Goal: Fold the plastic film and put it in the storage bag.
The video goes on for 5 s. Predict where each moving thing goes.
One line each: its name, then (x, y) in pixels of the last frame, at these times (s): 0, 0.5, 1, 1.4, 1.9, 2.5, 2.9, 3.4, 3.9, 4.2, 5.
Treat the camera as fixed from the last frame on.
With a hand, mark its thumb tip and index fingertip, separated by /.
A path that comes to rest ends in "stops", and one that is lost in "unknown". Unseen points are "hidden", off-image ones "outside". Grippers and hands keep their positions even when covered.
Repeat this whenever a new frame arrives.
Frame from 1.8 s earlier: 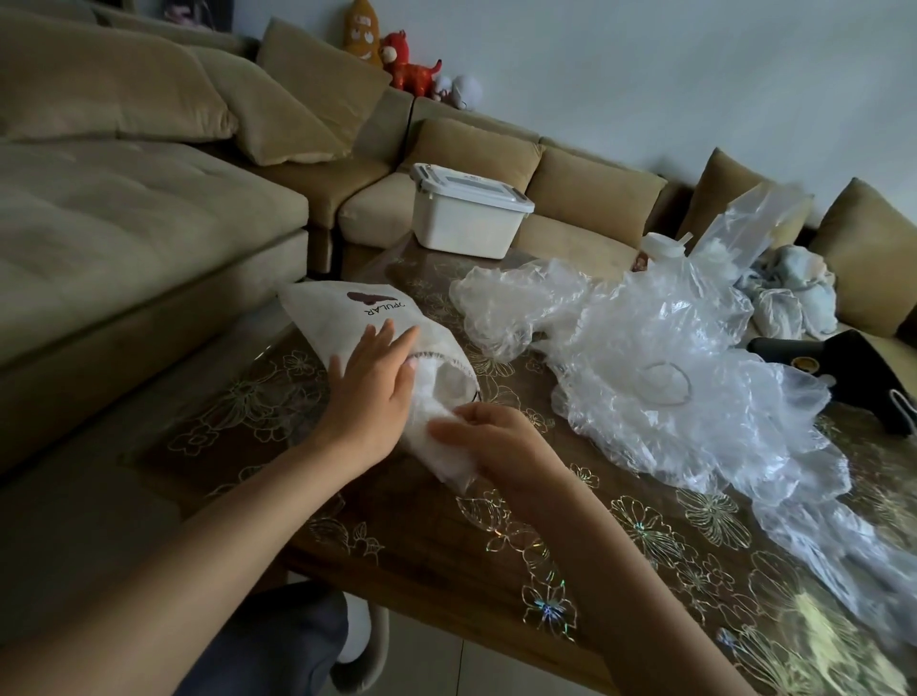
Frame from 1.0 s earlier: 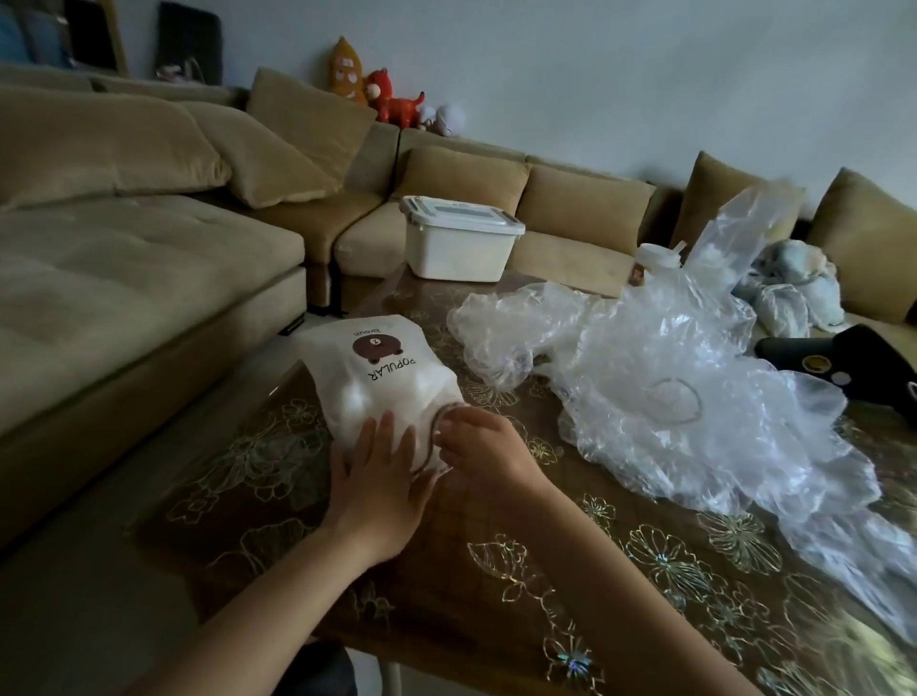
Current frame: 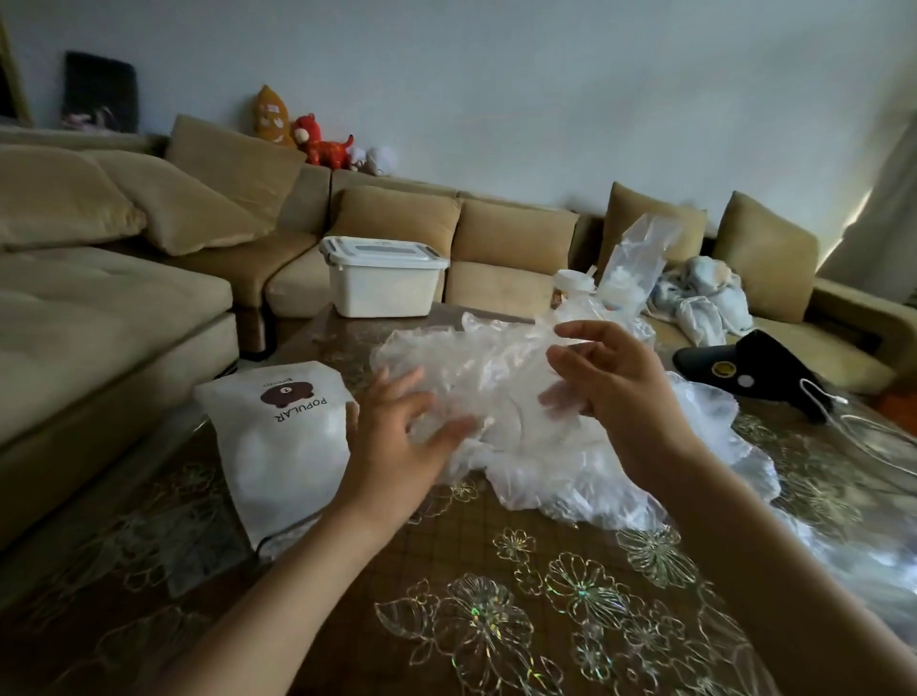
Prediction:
clear plastic film cover: (509, 395) (507, 507) (486, 526) (504, 581) (487, 596) (491, 573) (496, 589) (496, 581) (487, 568) (458, 589) (506, 641)
left hand: (482, 411)/(464, 390) (448, 427)/(449, 481) (426, 464)/(424, 524) (484, 498)/(465, 461) (477, 626)/(467, 518) (432, 625)/(445, 602) (439, 577)/(432, 607) (439, 534)/(415, 525) (446, 504)/(435, 522) (392, 530)/(377, 553) (445, 452)/(450, 482)
right hand: (547, 349)/(549, 331) (558, 452)/(551, 468) (538, 543)/(541, 560) (569, 544)/(553, 510) (535, 622)/(521, 527) (549, 615)/(546, 584) (557, 610)/(558, 626) (554, 532)/(570, 541) (533, 505)/(513, 496) (440, 646)/(457, 535) (452, 577)/(476, 568)

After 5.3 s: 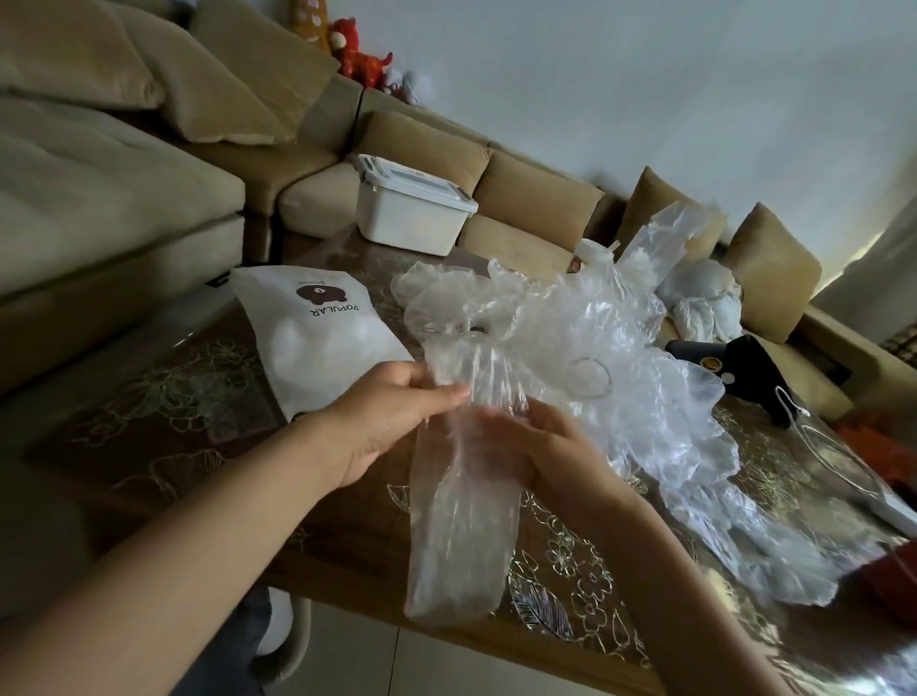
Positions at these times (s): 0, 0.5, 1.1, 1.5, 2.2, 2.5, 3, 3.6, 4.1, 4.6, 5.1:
clear plastic film cover: (467, 481) (473, 482) (460, 464) (466, 473) (467, 456) (470, 439) (438, 443) (419, 442) (424, 446) (365, 390) hidden
left hand: (478, 394)/(468, 398) (470, 365)/(486, 418) (476, 419)/(471, 404) (463, 441)/(474, 436) (473, 436)/(469, 418) (476, 448)/(459, 427) (440, 395)/(444, 421) (406, 421)/(412, 398) (361, 420)/(352, 376) (340, 372)/(353, 317) (368, 409)/(374, 360)
right hand: (479, 417)/(464, 422) (521, 431)/(500, 431) (474, 436)/(468, 422) (493, 448)/(498, 446) (506, 435)/(485, 404) (482, 444)/(482, 432) (454, 469)/(463, 470) (407, 443)/(411, 426) (417, 429)/(421, 426) (370, 389)/(359, 377) (373, 363)/(354, 361)

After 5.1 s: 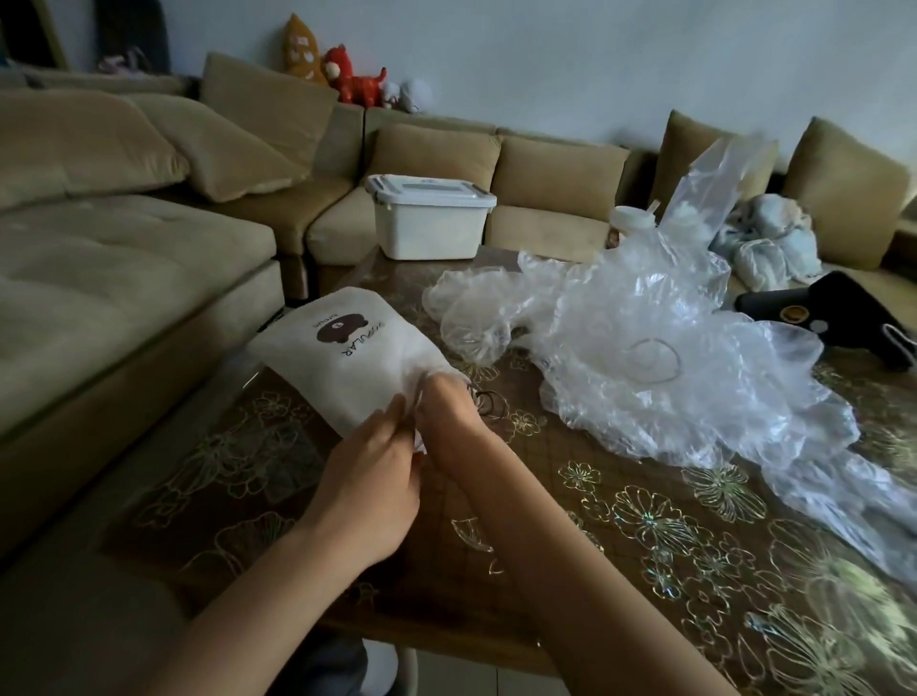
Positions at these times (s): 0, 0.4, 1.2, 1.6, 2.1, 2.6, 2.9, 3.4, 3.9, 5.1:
clear plastic film cover: hidden hidden (585, 399) (594, 487) (596, 529) (603, 532) (597, 524) (591, 508) (588, 502) (585, 481)
left hand: (421, 437)/(418, 383) (408, 395)/(400, 428) (489, 302)/(553, 357) (528, 493)/(522, 477) (608, 521)/(579, 441) (591, 559)/(569, 464) (587, 608)/(588, 503) (522, 501)/(536, 489) (523, 454)/(502, 491) (538, 403)/(523, 384)
right hand: (418, 386)/(399, 387) (523, 394)/(520, 366) (663, 402)/(643, 402) (676, 444)/(662, 429) (600, 546)/(607, 456) (675, 577)/(652, 485) (659, 583)/(635, 569) (646, 561)/(641, 529) (655, 483)/(692, 538) (661, 532)/(669, 488)

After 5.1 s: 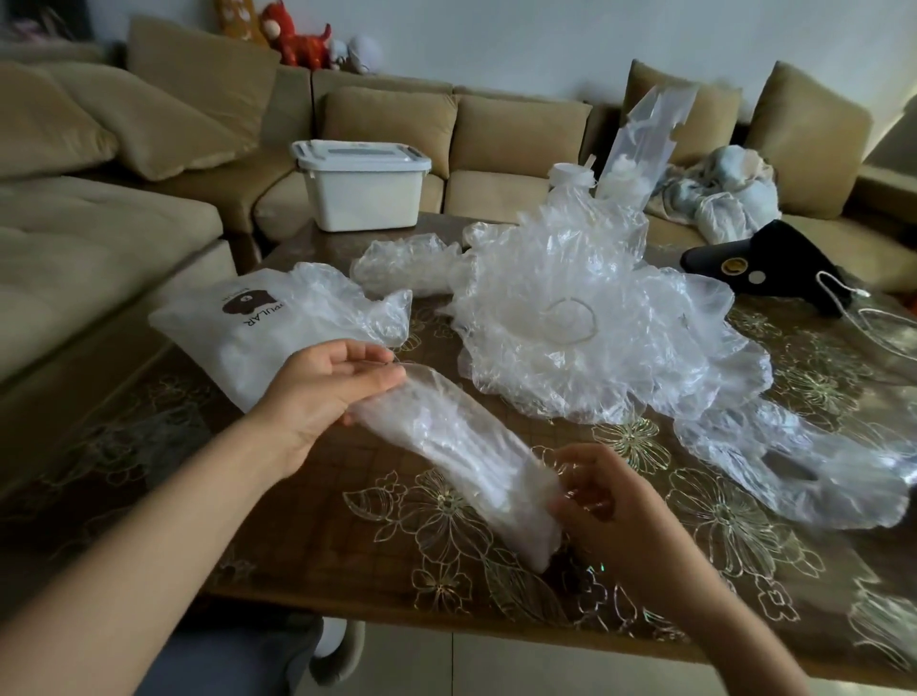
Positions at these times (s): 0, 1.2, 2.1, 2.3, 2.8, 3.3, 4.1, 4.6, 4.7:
clear plastic film cover: (461, 452) (440, 437) (400, 419) (411, 428) (413, 446) (416, 392) (391, 406) (355, 397) (359, 404)
left hand: (410, 376)/(400, 356) (437, 366)/(441, 352) (421, 376)/(419, 367) (424, 381)/(421, 383) (432, 419)/(442, 402) (424, 373)/(413, 341) (391, 400)/(402, 376) (356, 388)/(361, 360) (354, 390)/(359, 365)
right hand: (540, 497)/(548, 452) (468, 377)/(443, 350) (421, 386)/(424, 364) (440, 391)/(430, 372) (459, 427)/(419, 425) (426, 399)/(430, 364) (425, 440)/(390, 445) (352, 385)/(359, 385) (358, 402)/(366, 395)

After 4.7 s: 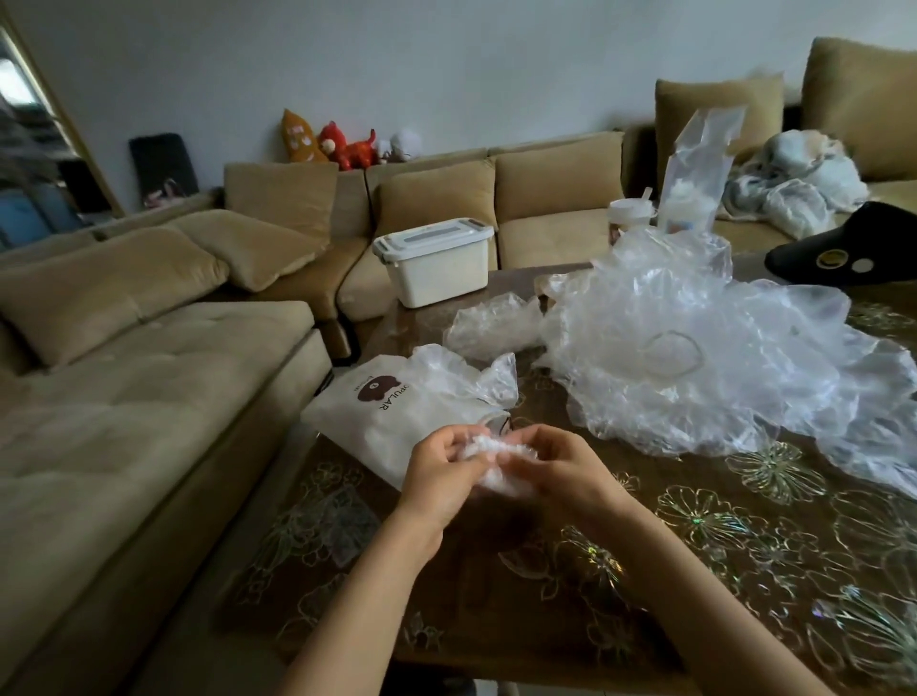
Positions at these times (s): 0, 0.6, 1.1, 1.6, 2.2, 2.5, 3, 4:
white drawstring storage bag with bear print: (390, 419) (399, 409) (398, 407) (398, 421) (410, 416) stops
clear plastic film cover: (467, 377) (467, 377) (467, 377) (469, 379) (571, 449) (599, 483) (591, 484) (644, 532)
left hand: (493, 450)/(492, 427) (452, 457)/(447, 403) (425, 464)/(444, 393) (464, 497)/(445, 474) (534, 394)/(562, 413) (530, 422)/(547, 434) (515, 484)/(531, 469) (661, 609)/(633, 520)
right hand: (498, 461)/(500, 452) (522, 458)/(513, 454) (427, 439)/(412, 444) (480, 416)/(462, 396) (655, 429)/(617, 390) (646, 479)/(643, 401) (660, 474)/(668, 457) (692, 605)/(663, 543)

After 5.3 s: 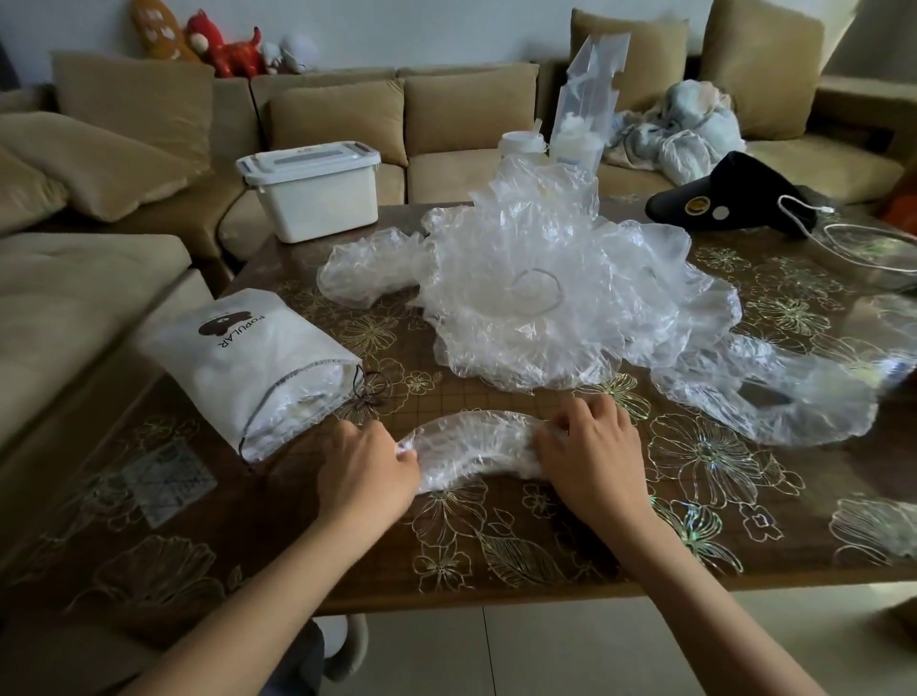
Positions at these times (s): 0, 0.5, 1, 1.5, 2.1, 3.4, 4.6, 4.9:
clear plastic film cover: (473, 448) (466, 416) (455, 423) (417, 495) (398, 519) (430, 522) (462, 484) (463, 493)
left hand: (411, 440)/(393, 448) (404, 403)/(412, 395) (362, 364)/(365, 360) (407, 360)/(415, 341) (369, 379)/(384, 363) (433, 440)/(440, 424) (444, 437)/(449, 430) (452, 403)/(485, 455)
right hand: (539, 418)/(557, 412) (514, 399)/(539, 412) (528, 416)/(540, 410) (434, 428)/(415, 391) (480, 638)/(457, 618) (459, 457)/(443, 456) (481, 447)/(475, 435) (480, 470)/(479, 477)

